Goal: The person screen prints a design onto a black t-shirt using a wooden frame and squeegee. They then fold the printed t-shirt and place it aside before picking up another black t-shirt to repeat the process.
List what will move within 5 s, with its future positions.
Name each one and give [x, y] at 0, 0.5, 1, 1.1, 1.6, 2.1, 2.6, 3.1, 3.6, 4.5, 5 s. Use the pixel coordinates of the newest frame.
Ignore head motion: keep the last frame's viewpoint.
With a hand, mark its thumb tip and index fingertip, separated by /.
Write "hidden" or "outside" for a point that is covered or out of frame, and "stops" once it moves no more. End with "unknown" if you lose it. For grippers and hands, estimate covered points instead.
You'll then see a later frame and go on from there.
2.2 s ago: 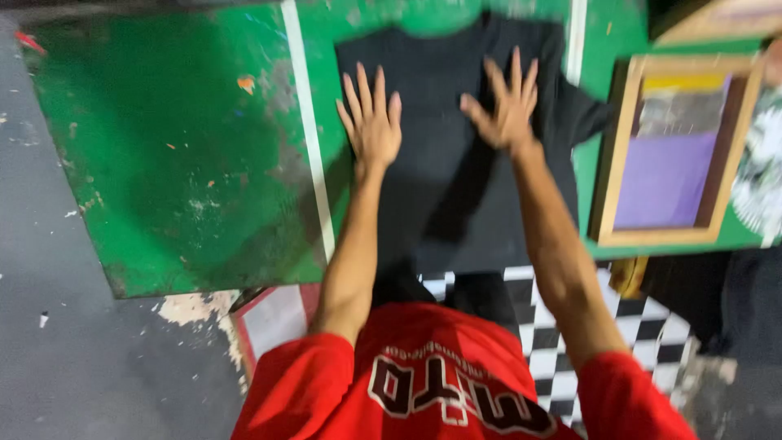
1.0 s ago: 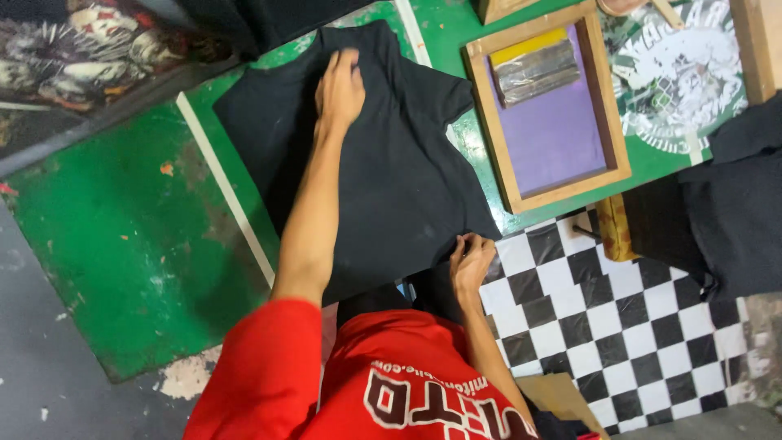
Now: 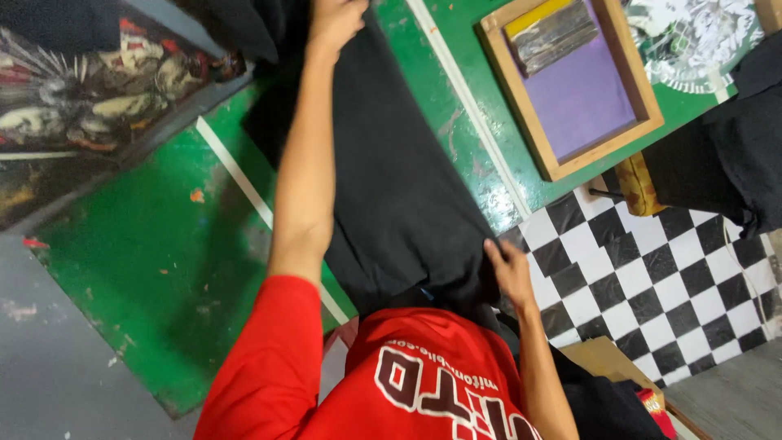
black t-shirt: [385, 171] [366, 160] [361, 159] [357, 157] [359, 147] stops
wooden frame with purple screen: [569, 79] [569, 79] [569, 79] [569, 79] [569, 79] [569, 79] [569, 79] [569, 79] [569, 79] [559, 90] [389, 145]
left hand: [360, 10]/[342, 8] [340, 270]/[316, 270] [337, 286]/[324, 284] [326, 278]/[309, 273] [297, 121]/[279, 103] [291, 116]/[272, 97] [395, 213]/[394, 197] [547, 119]/[554, 108] [545, 86]/[521, 65] [510, 120]/[481, 108] [347, 173]/[326, 162]
right hand: [482, 241]/[483, 252] [478, 230]/[483, 231] [480, 229]/[485, 224] [481, 215]/[489, 211] [356, 108]/[365, 69] [354, 105]/[362, 64] [461, 187]/[473, 152] [663, 92]/[672, 85] [640, 56]/[654, 25] [619, 78]/[628, 54] [439, 134]/[447, 116]

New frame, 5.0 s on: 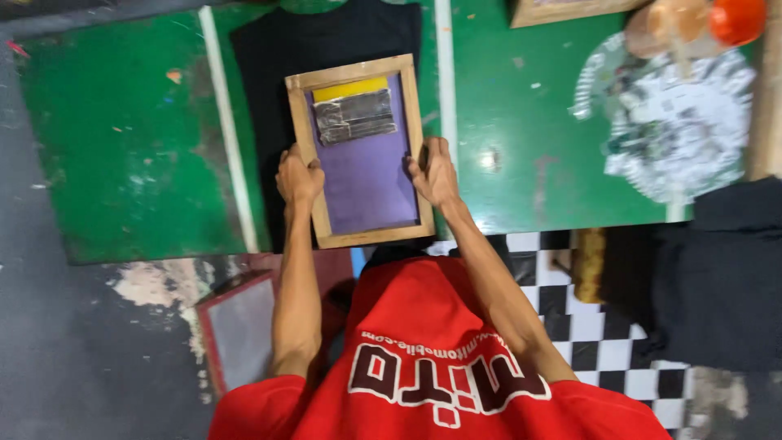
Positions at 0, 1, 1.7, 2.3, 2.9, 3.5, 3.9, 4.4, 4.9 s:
wooden frame with purple screen: [360, 152] [341, 147] stops
squeegee with yellow blade: [354, 110] [354, 110] [354, 110] [349, 110] [351, 127] [359, 189] [362, 220] [361, 126] [360, 214]
left hand: [314, 163]/[298, 145] [298, 158]/[282, 143] [299, 159]/[281, 144] [328, 157]/[331, 101] [330, 131]/[331, 99] [336, 185]/[338, 156] [341, 226]/[341, 189] [336, 133]/[338, 96] [340, 216]/[341, 181]
right hand: [405, 159]/[422, 145] [387, 155]/[401, 138] [383, 152]/[398, 140] [388, 141]/[400, 133] stops

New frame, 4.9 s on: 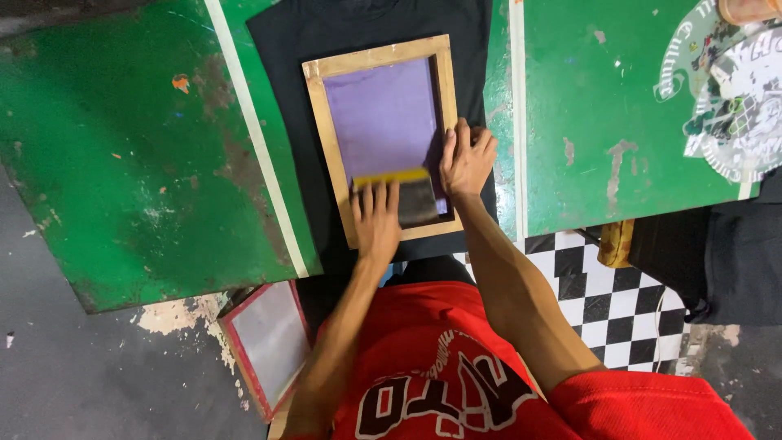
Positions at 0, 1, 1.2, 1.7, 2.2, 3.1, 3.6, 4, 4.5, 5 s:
squeegee with yellow blade: [395, 200] [385, 129] [393, 201] [384, 126] [386, 113] [386, 95] [389, 167] [396, 209] [386, 102] [373, 109]
left hand: [390, 215]/[395, 180] [382, 151]/[385, 111] [385, 215]/[393, 182] [376, 151]/[386, 109] [381, 135]/[386, 97] [381, 119]/[386, 78] [384, 186]/[391, 150] [389, 226]/[396, 193] [376, 135]/[383, 83] [381, 231]/[370, 203]

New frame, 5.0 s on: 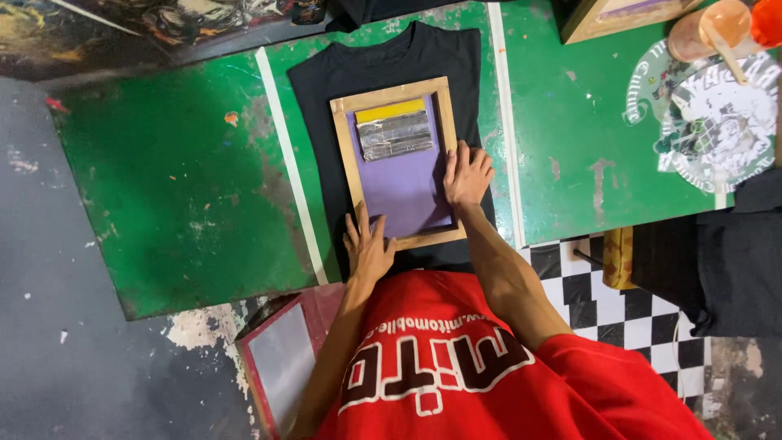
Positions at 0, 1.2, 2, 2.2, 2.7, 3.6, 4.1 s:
squeegee with yellow blade: [395, 130] [395, 130] [395, 130] [395, 130] [395, 130] [408, 121] [407, 110]
left hand: [392, 242]/[383, 218] [371, 249]/[367, 227] [365, 246]/[367, 228] [363, 248]/[365, 227] [385, 250]/[373, 239] [408, 164]/[416, 115] [412, 155]/[412, 110]
right hand: [450, 153]/[459, 143] [445, 241]/[452, 218] [444, 236]/[453, 211] [443, 236]/[449, 214] [441, 240]/[448, 220] [460, 166]/[464, 144] [457, 162]/[462, 141]

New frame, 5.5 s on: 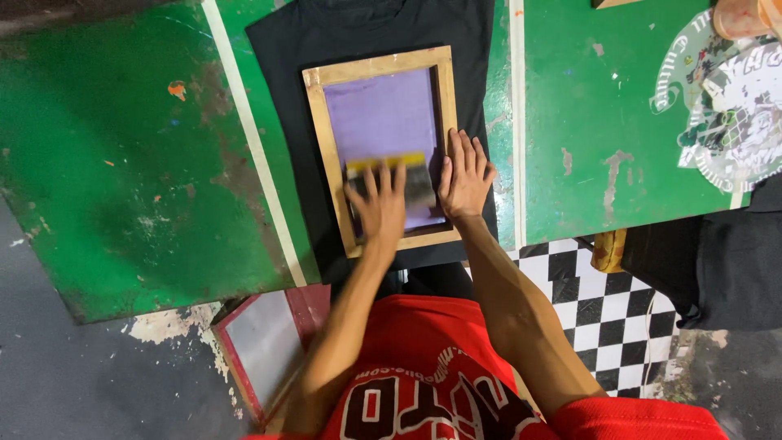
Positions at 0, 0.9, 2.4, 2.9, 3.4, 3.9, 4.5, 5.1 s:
wooden frame with purple screen: [385, 154] [385, 154] [385, 154] [385, 154] [385, 154] [385, 154] [385, 154] [378, 137]
squeegee with yellow blade: [390, 183] [385, 129] [396, 212] [383, 127] [390, 196] [383, 144] [370, 122] [370, 122]
left hand: [389, 192]/[401, 160] [387, 157]/[393, 111] [394, 223]/[401, 190] [389, 151]/[392, 105] [388, 208]/[397, 173] [384, 165]/[391, 122] [376, 219]/[366, 172] [354, 234]/[348, 219]
right hand: [446, 159]/[452, 130] [446, 162]/[453, 133] [444, 162]/[450, 133] [444, 162]/[450, 133] [442, 157]/[448, 128] [444, 162]/[448, 133] [442, 162]/[449, 134] [418, 204]/[434, 163]

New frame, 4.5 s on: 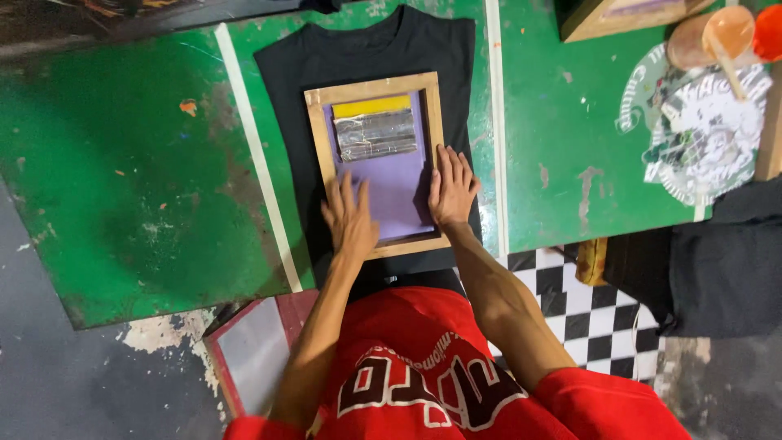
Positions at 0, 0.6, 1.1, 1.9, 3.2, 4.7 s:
wooden frame with purple screen: [380, 166] [376, 152] [374, 161] [385, 190] [386, 176] [380, 166]
left hand: [373, 225]/[365, 180] [352, 244]/[347, 228] [351, 251]/[343, 235] [341, 274]/[340, 249] [354, 266]/[358, 248] [385, 165]/[392, 117]
right hand: [434, 172]/[440, 147] [412, 209]/[427, 172] [427, 241]/[429, 223] [441, 262]/[446, 237] [436, 259]/[437, 240] [439, 177]/[440, 155]

